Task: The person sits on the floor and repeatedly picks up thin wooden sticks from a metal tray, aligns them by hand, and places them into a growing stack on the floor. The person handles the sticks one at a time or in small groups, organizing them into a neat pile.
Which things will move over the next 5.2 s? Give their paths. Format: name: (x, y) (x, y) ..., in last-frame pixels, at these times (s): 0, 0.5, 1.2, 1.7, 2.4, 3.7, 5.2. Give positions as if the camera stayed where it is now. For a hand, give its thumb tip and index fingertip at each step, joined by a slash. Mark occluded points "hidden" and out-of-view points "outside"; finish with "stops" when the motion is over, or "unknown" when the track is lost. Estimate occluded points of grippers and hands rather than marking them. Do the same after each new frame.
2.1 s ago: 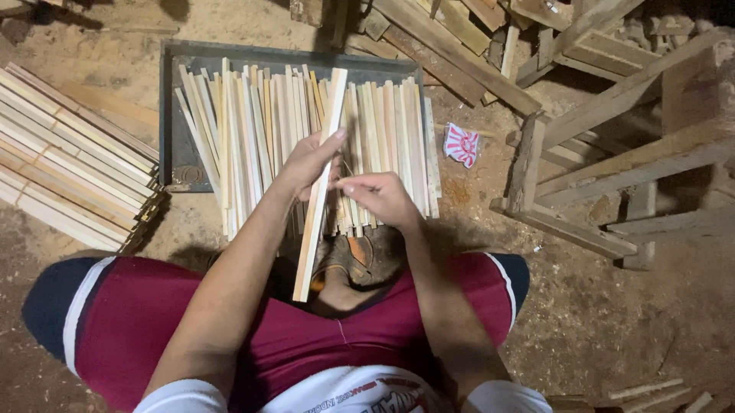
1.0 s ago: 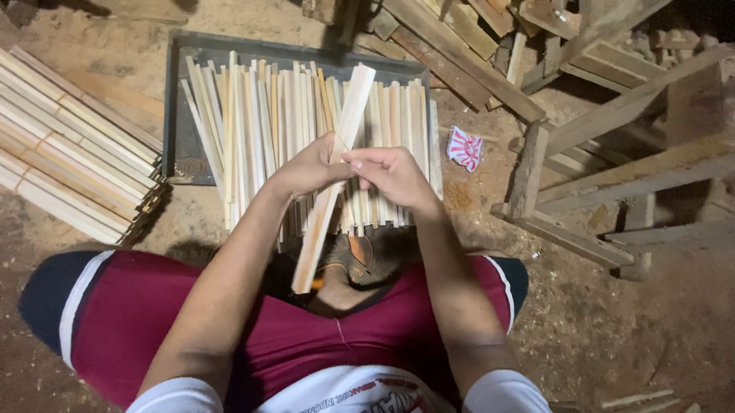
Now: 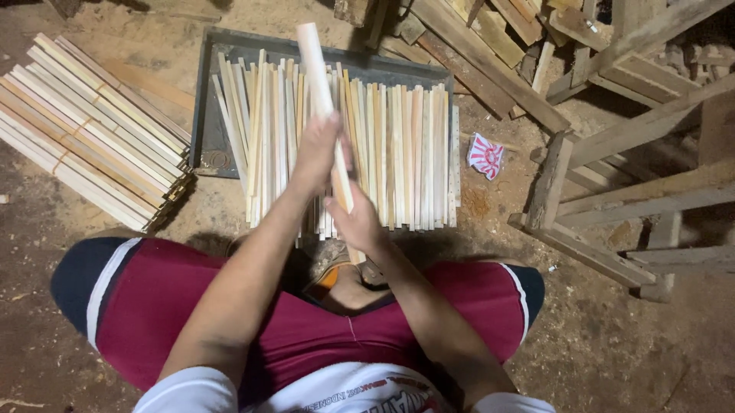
bundle of wooden sticks: (331, 143) (288, 121) (274, 122) (235, 119) (113, 115) hidden hidden
rubber band: hidden hidden (277, 122) (204, 121) (116, 119) hidden hidden
left hand: (336, 107)/(345, 131) (272, 81)/(288, 94) (254, 100)/(281, 114) (233, 114)/(258, 133) (161, 151)/(161, 147) (172, 111)/(187, 112) (330, 145)/(332, 139)
right hand: (329, 200)/(332, 181) (351, 193)/(340, 195) (309, 208)/(313, 186) (280, 203)/(287, 182) (174, 171)/(180, 165) (190, 129)/(176, 112) (324, 184)/(327, 178)

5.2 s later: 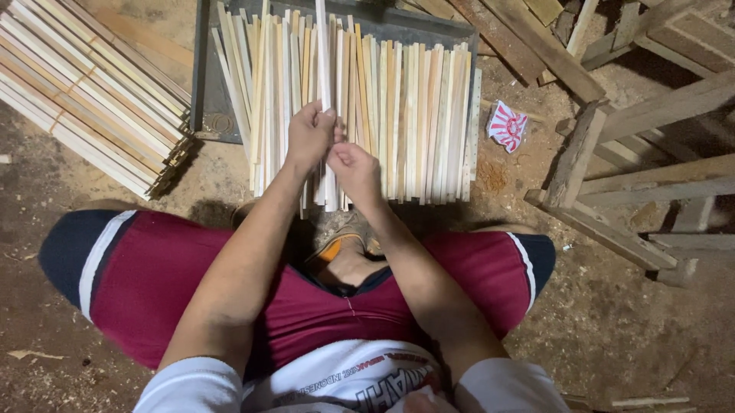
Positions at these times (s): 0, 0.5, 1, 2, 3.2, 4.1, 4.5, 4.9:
bundle of wooden sticks: (325, 101) (296, 100) (309, 103) (284, 102) (288, 89) (276, 98) (290, 102) (314, 102)
left hand: (333, 113)/(336, 106) (301, 99)/(310, 103) (310, 101)/(323, 101) (284, 89)/(300, 101) (283, 86)/(298, 85) (280, 87)/(291, 99) (299, 92)/(307, 103) (323, 94)/(328, 100)
right hand: (326, 156)/(329, 149) (331, 163)/(342, 161) (359, 143)/(358, 142) (342, 152)/(343, 150) (322, 161)/(326, 155) (343, 152)/(345, 150) (356, 154)/(356, 152) (334, 158)/(339, 146)

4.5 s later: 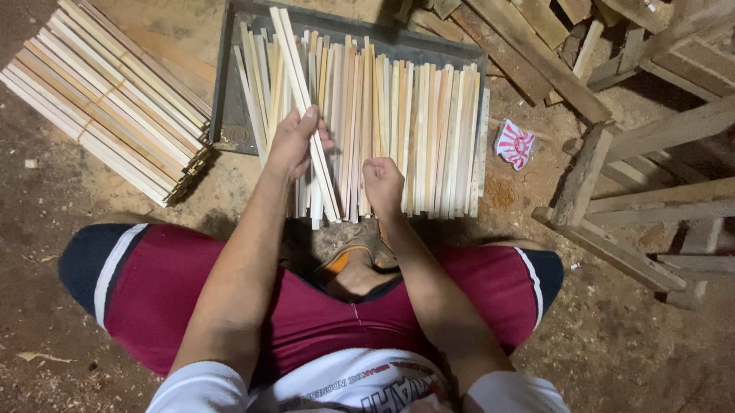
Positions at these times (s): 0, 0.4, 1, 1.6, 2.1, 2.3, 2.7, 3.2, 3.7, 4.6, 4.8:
bundle of wooden sticks: (307, 115) (328, 115) (340, 112) (315, 97) (342, 89) (351, 93) (418, 133) (448, 165) (446, 162) (432, 155) (429, 154)
left hand: (315, 106)/(322, 116) (338, 107)/(343, 114) (348, 102)/(352, 114) (315, 78)/(322, 88) (337, 75)/(357, 94) (351, 64)/(358, 87) (437, 109)/(432, 121) (464, 165)/(462, 165) (460, 162)/(456, 163) (452, 134)/(452, 148) (449, 132)/(442, 157)
right hand: (366, 165)/(366, 163) (346, 168)/(351, 157) (353, 170)/(357, 158) (419, 161)/(396, 146) (351, 184)/(355, 169) (350, 191)/(359, 176) (428, 157)/(416, 162) (482, 204)/(477, 207) (488, 192)/(484, 194) (461, 148)/(457, 148) (475, 131)/(460, 134)

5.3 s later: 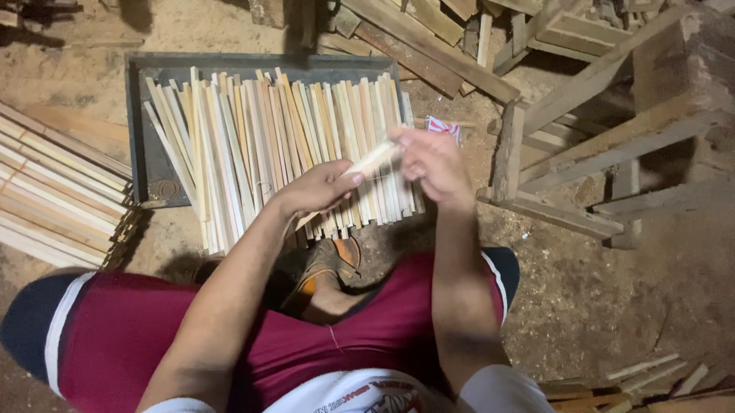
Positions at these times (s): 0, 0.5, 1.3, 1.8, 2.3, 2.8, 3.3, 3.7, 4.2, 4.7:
bundle of wooden sticks: (347, 178) (296, 176) (324, 167) (286, 155) (240, 141) (221, 144) (203, 138) (167, 144) (57, 160) (16, 140)
rubber band: (373, 174) (317, 184) (338, 166) hidden hidden hidden hidden hidden (66, 164) (25, 144)
left hand: (359, 178)/(359, 188) (312, 136)/(315, 144) (352, 176)/(340, 165) (300, 133)/(284, 105) (237, 126)/(254, 136) (203, 119)/(216, 127) (190, 129)/(215, 141) (178, 144)/(193, 150) (124, 187)/(113, 184) (75, 182)/(78, 176)
right hand: (402, 140)/(388, 131) (327, 207)/(328, 219) (347, 155)/(340, 151) (294, 208)/(296, 183) (266, 230)/(281, 195) (329, 178)/(317, 172) (255, 226)/(257, 203) (224, 221)/(230, 210) (121, 216)/(128, 205) (90, 181)/(103, 174)

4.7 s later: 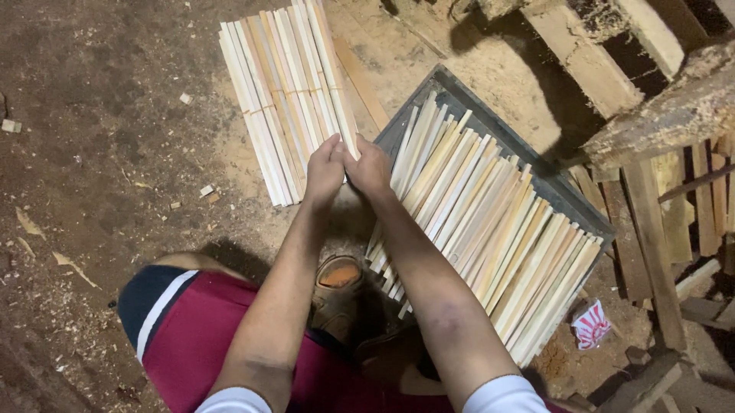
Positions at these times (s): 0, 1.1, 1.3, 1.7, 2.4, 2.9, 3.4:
left hand: (341, 145)/(338, 135) (399, 143)/(415, 139) (473, 190)/(483, 191) (532, 264)/(534, 268) (491, 280)/(493, 281) (497, 294)/(500, 295) (518, 284)/(515, 270)
right hand: (343, 146)/(350, 144) (410, 166)/(414, 144) (475, 221)/(485, 196) (499, 288)/(509, 262) (472, 307)/(480, 303) (463, 333)/(474, 320) (490, 356)/(488, 336)

